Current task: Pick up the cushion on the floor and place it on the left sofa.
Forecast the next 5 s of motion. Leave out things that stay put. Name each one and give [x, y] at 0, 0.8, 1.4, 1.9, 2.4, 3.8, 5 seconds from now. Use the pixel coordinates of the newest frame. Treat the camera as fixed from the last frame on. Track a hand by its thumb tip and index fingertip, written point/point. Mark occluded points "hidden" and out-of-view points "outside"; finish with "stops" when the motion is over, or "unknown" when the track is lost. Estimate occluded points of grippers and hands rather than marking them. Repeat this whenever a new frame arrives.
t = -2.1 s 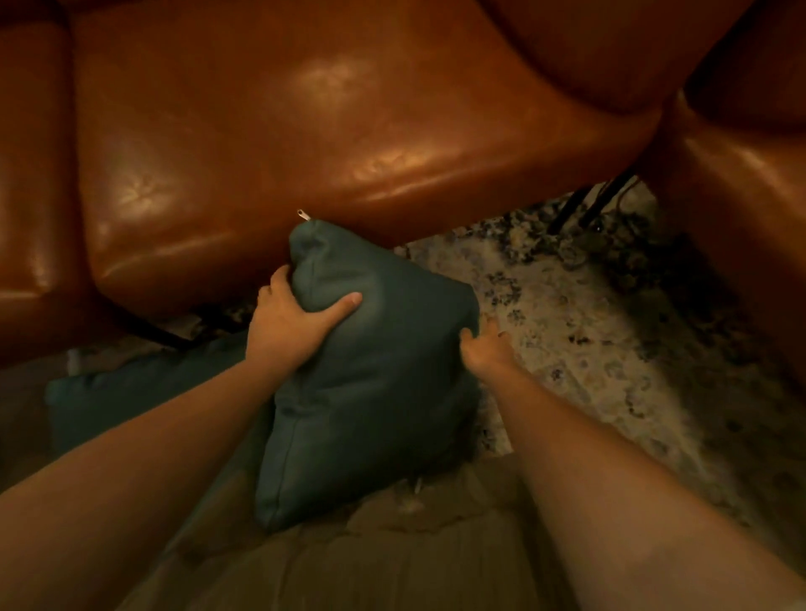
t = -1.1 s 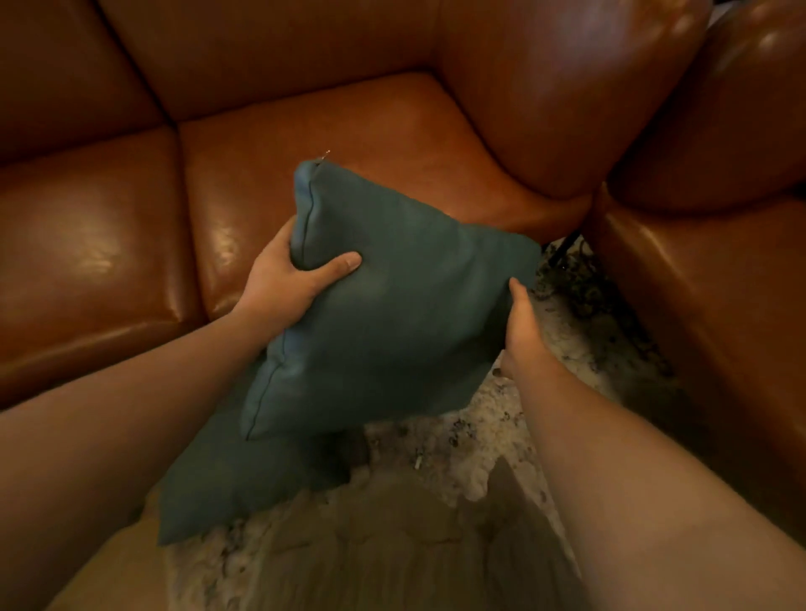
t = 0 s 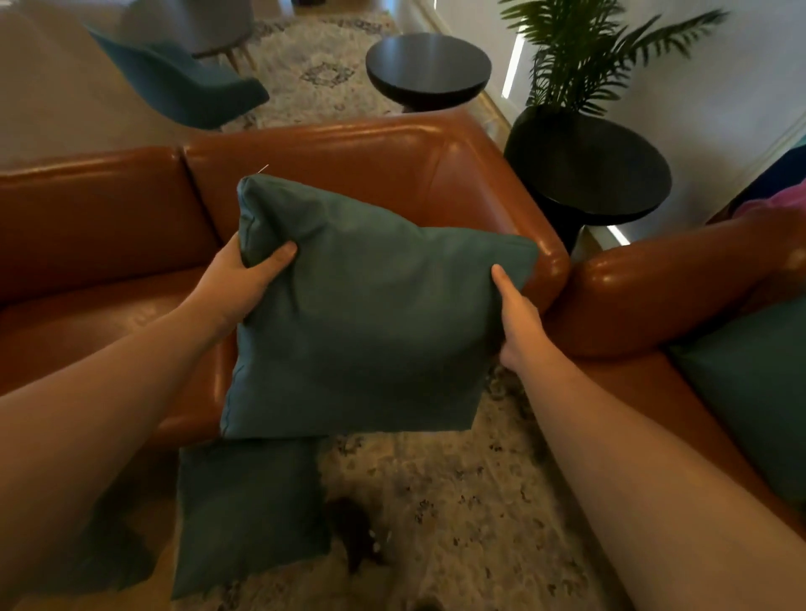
teal square cushion: [371, 321] [351, 212] [364, 194] [345, 170] [354, 200] [364, 207] [363, 210]
left hand: [298, 239]/[279, 222] [304, 143]/[301, 149] [373, 127]/[361, 115] [312, 82]/[318, 85] [290, 146]/[275, 154] [315, 159]/[303, 169] [238, 257]/[211, 229]
right hand: [486, 264]/[488, 285] [429, 178]/[454, 196] [382, 135]/[379, 120] [405, 161]/[412, 158] [405, 148]/[419, 139] [419, 164]/[430, 170] [320, 241]/[336, 227]

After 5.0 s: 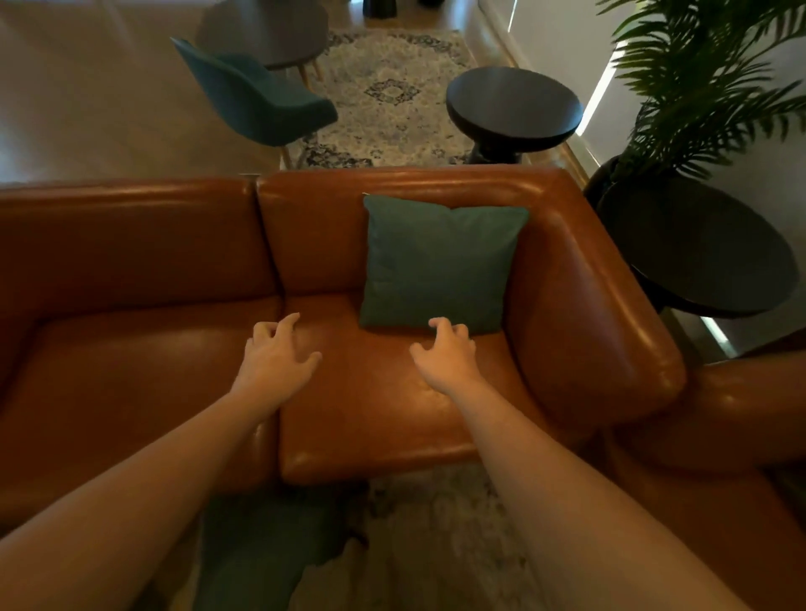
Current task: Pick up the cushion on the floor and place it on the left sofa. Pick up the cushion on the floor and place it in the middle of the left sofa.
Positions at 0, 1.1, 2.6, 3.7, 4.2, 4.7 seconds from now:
teal square cushion: [267, 548] [267, 548] [260, 571] [156, 600] [115, 547] [136, 387]
left hand: [320, 350]/[292, 310] [81, 485]/[89, 426] [231, 550]/[229, 537] outside/[69, 561] outside outside/[34, 308]
right hand: [415, 340]/[431, 319] [216, 509]/[265, 484] [296, 554]/[345, 556] outside [201, 520]/[290, 504] [228, 320]/[276, 344]

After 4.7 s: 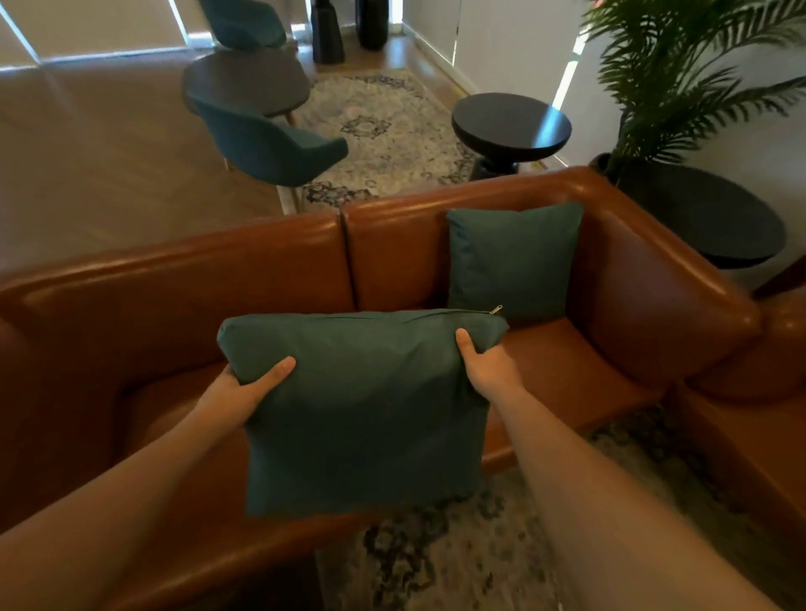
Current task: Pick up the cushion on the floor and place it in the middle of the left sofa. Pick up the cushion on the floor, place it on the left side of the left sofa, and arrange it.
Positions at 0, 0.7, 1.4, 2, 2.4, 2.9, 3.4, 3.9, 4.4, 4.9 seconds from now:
teal square cushion: [363, 409] [355, 328] [339, 329] [341, 326] [382, 309] stops
left hand: [297, 353]/[263, 351] [308, 259]/[269, 273] [292, 267]/[254, 285] [311, 274]/[289, 256] [287, 309]/[259, 288] [206, 421]/[176, 392] [68, 602]/[30, 551] outside outside/[33, 586] outside/[121, 604]
right hand: [461, 324]/[478, 343] [414, 241]/[432, 252] [398, 246]/[414, 243] [396, 261]/[402, 237] [379, 285]/[386, 251] [325, 380]/[348, 333] [244, 532]/[274, 479] [170, 606]/[220, 541] outside/[203, 589] outside/[247, 589]

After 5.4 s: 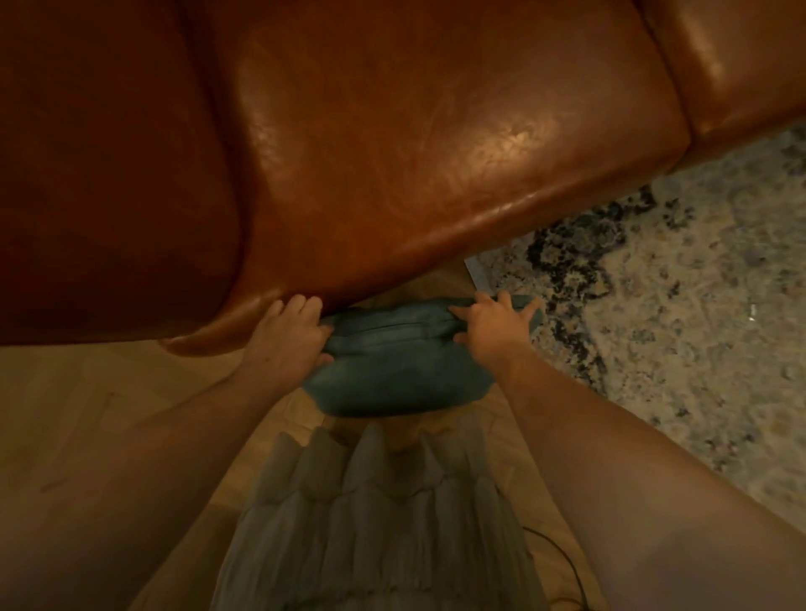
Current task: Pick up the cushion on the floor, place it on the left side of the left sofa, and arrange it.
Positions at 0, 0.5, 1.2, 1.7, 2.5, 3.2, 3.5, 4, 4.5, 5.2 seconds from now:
teal square cushion: [397, 359] [399, 357] outside hidden outside outside outside outside outside outside
left hand: [339, 356]/[334, 331] [311, 359]/[314, 339] unknown
right hand: [459, 332]/[451, 308] [488, 328]/[490, 332] unknown

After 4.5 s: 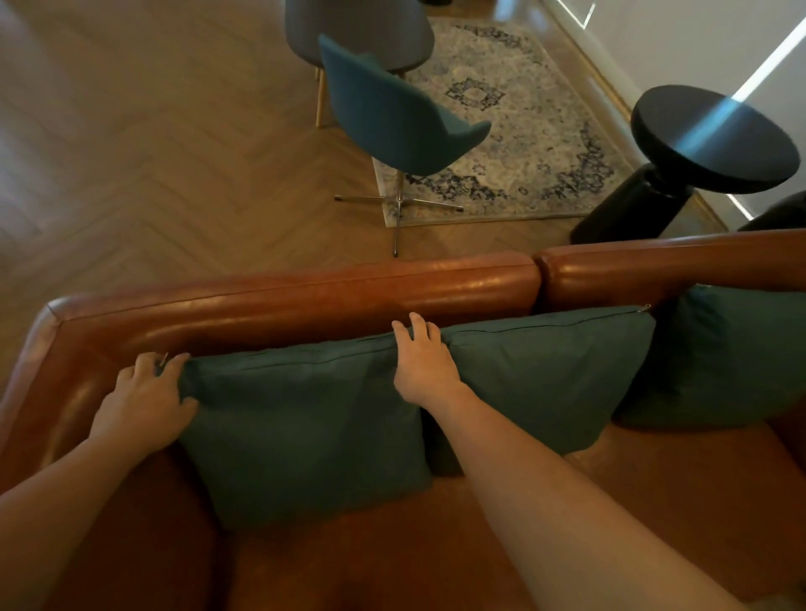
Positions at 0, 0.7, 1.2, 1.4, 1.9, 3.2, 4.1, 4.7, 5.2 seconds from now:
teal square cushion: [309, 428] [298, 433] [287, 436] [285, 435] [292, 425] [302, 424] [299, 417] stops
left hand: [195, 396]/[183, 352] [183, 386]/[188, 372] [168, 380]/[178, 372] [166, 383]/[176, 373] [175, 394]/[133, 388] [152, 405]/[177, 405] [167, 400]/[185, 397] [244, 388]/[213, 339] [218, 385]/[159, 361]
right hand: [406, 368]/[398, 318] [403, 364]/[392, 343] [405, 355]/[397, 346] [408, 358]/[403, 349] [384, 387]/[423, 377] [418, 381]/[431, 383] [426, 383]/[414, 383] [365, 373]/[403, 337] [363, 385]/[402, 362]

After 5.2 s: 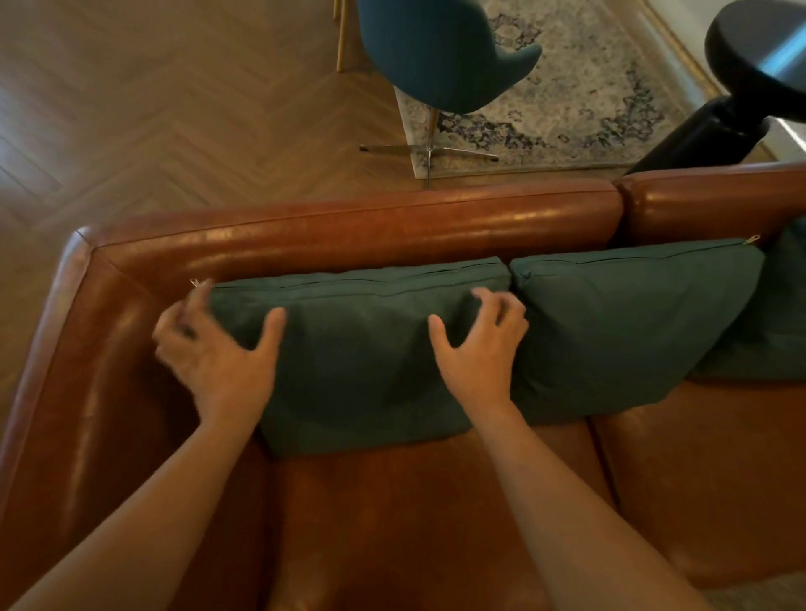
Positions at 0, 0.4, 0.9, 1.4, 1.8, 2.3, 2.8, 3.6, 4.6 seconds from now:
left hand: [276, 312]/[208, 283] [267, 342]/[256, 338] [228, 361]/[243, 380] [258, 390]/[279, 396] [350, 397]/[280, 339] [342, 359]/[302, 314] [241, 363]/[223, 373] [272, 391]/[219, 387] [523, 322]/[496, 248]
right hand: [434, 317]/[476, 293] [448, 339]/[467, 323] [486, 339]/[490, 351] [461, 390]/[453, 393] [377, 379]/[414, 327] [383, 364]/[395, 317] [469, 354]/[489, 346] [465, 372]/[501, 362] [607, 295]/[637, 247]

